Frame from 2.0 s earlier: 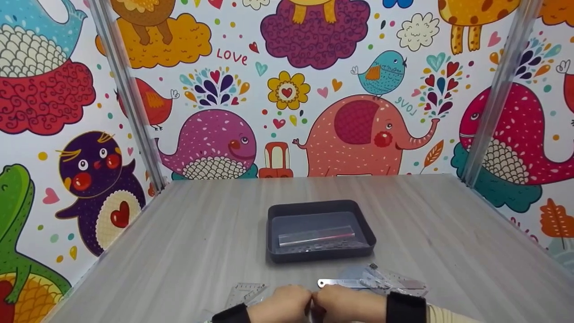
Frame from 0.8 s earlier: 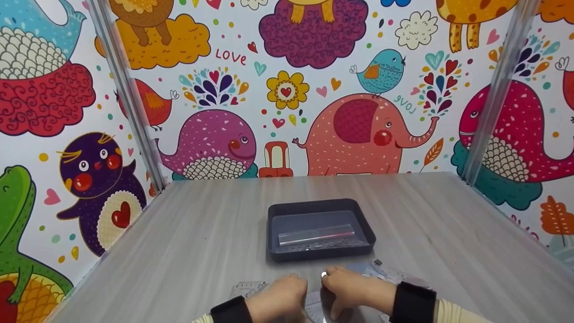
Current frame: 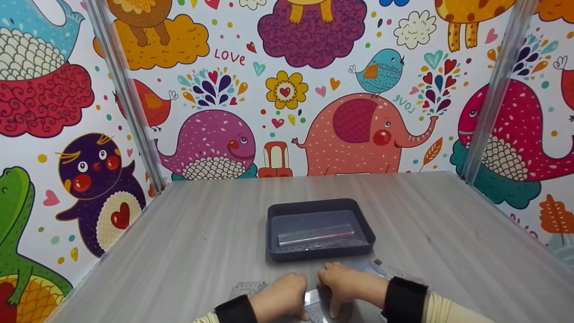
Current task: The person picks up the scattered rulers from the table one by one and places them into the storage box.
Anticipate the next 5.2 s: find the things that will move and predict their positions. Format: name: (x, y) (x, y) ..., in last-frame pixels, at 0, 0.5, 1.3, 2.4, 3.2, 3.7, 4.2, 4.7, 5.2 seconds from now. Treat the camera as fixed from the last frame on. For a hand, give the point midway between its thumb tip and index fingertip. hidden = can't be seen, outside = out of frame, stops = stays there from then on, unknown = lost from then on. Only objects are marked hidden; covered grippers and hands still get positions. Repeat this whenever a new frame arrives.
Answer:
clear plastic straight ruler: (312, 296) (315, 292) (316, 282) (323, 235) stops
left hand: (303, 312) (301, 301) (301, 285) (298, 242) unknown
right hand: (330, 305) (330, 305) (330, 281) (341, 230) (348, 243) (348, 231) (343, 283) (332, 300) (329, 309)

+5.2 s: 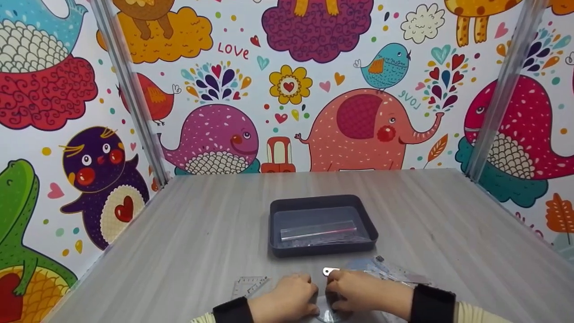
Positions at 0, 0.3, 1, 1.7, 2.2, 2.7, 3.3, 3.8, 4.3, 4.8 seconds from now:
clear semicircular protractor: (327, 307) (326, 306) (324, 307) (326, 310) (332, 319) (332, 319) (322, 236) (318, 228) stops
left hand: (314, 309) (316, 316) (317, 315) (318, 307) outside (324, 321) (309, 233) (309, 226) (308, 235) (310, 235)
right hand: (331, 304) (330, 309) (334, 313) (333, 303) (343, 319) (341, 320) (333, 229) (324, 222) (326, 234) (330, 231)

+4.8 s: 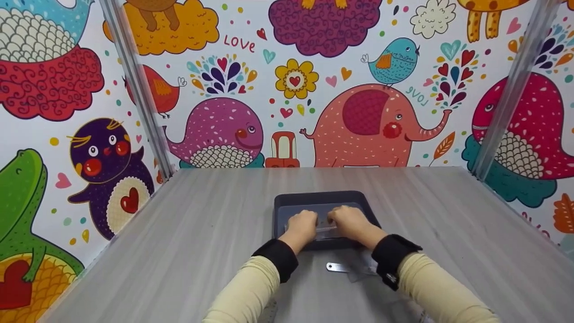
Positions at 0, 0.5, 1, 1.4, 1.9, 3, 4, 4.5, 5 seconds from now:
steel ruler: (359, 269) (359, 269) (359, 269) (359, 269) (359, 269) (359, 268) (360, 268) (363, 246) (363, 231)
left hand: (314, 230) (308, 237) (298, 273) (306, 262) (317, 265) (323, 274) (300, 291) stops
right hand: (333, 226) (352, 218) unknown

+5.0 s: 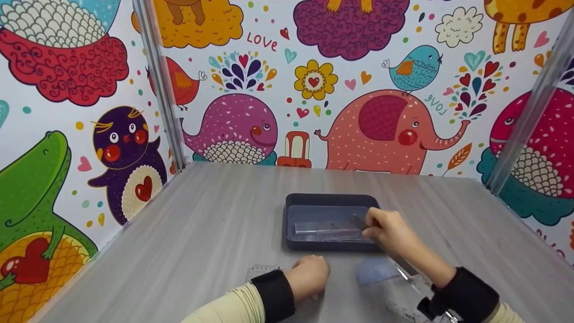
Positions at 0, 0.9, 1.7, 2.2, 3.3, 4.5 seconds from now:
steel ruler: (377, 235) (355, 196) (343, 222) stops
left hand: (313, 290) (313, 292) (315, 290) (313, 290) (313, 289) outside
right hand: (366, 233) (336, 197) (322, 224) (324, 231) (378, 222) outside

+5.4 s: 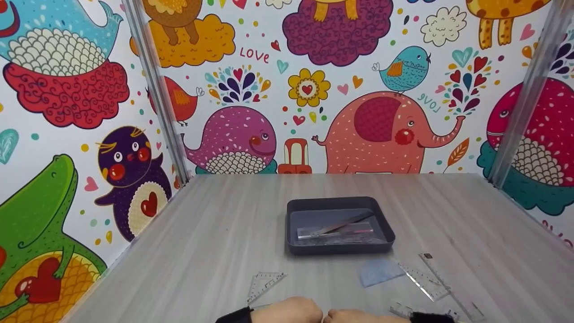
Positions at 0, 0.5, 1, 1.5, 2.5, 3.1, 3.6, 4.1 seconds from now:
cartoon-printed ruler: hidden hidden hidden (341, 291) (349, 219) (348, 229) stops

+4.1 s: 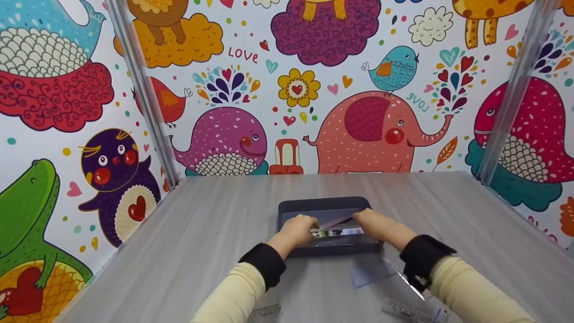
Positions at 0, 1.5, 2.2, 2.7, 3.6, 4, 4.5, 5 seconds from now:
clear ruler with dark label: (434, 282) (434, 282) (434, 280) (434, 277) (374, 213) (340, 209) (328, 219) (325, 228)
left hand: (312, 235) (336, 287) (335, 290) (326, 288) (324, 291) (325, 292) (322, 295) (321, 297)
right hand: (358, 228) (450, 287) (442, 294) (444, 288) (382, 219) (349, 212) (333, 222) (335, 232)

